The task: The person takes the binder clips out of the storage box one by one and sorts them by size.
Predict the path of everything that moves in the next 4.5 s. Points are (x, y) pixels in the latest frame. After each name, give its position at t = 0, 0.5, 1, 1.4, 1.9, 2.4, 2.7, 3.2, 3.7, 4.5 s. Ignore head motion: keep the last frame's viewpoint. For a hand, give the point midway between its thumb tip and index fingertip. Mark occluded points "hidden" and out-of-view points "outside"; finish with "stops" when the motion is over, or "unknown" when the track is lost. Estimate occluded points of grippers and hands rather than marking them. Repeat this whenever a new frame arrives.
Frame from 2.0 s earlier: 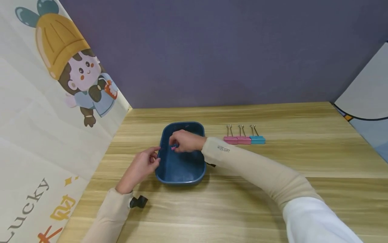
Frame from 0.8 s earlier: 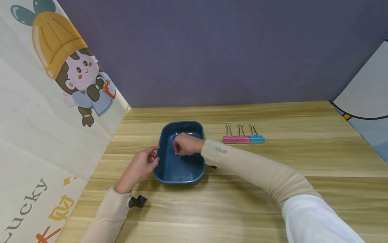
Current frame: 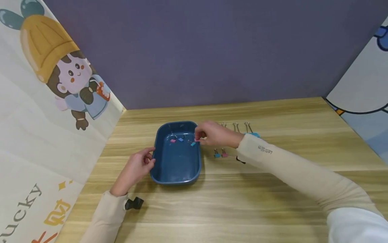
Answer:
small pink binder clip: (198, 140) (224, 144) (232, 154) stops
right hand: (200, 142) (226, 148) (235, 156) (235, 158) (229, 150) (210, 142) (197, 141) (187, 143) (189, 144) (188, 147)

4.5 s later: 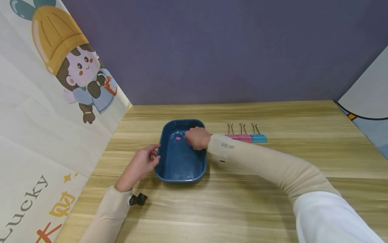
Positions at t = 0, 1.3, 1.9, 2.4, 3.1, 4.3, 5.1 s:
small teal binder clip: hidden (222, 139) (247, 152) (245, 155) stops
right hand: (194, 146) (224, 141) (249, 154) (248, 156) (225, 141) (186, 137) (188, 139)

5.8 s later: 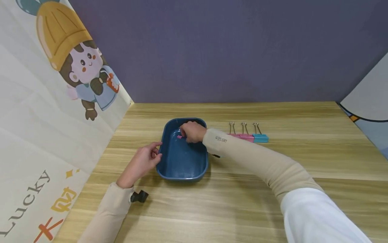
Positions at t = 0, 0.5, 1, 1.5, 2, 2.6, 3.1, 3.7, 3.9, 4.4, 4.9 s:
small blue binder clip: hidden (188, 133) (204, 129) (232, 131) (257, 148) (256, 156) stops
right hand: (187, 138) (187, 136) (204, 130) (232, 134) (257, 152) (258, 159) (255, 155) (236, 145) (226, 141) (201, 134) (185, 132)

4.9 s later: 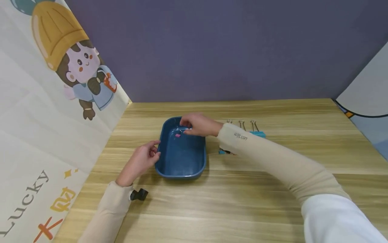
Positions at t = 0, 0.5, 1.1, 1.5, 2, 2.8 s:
small pink binder clip: (178, 136) (178, 136) (177, 138) (178, 138) (195, 133) hidden
right hand: (183, 130) (175, 134) (179, 140) (182, 140) (194, 137) unknown

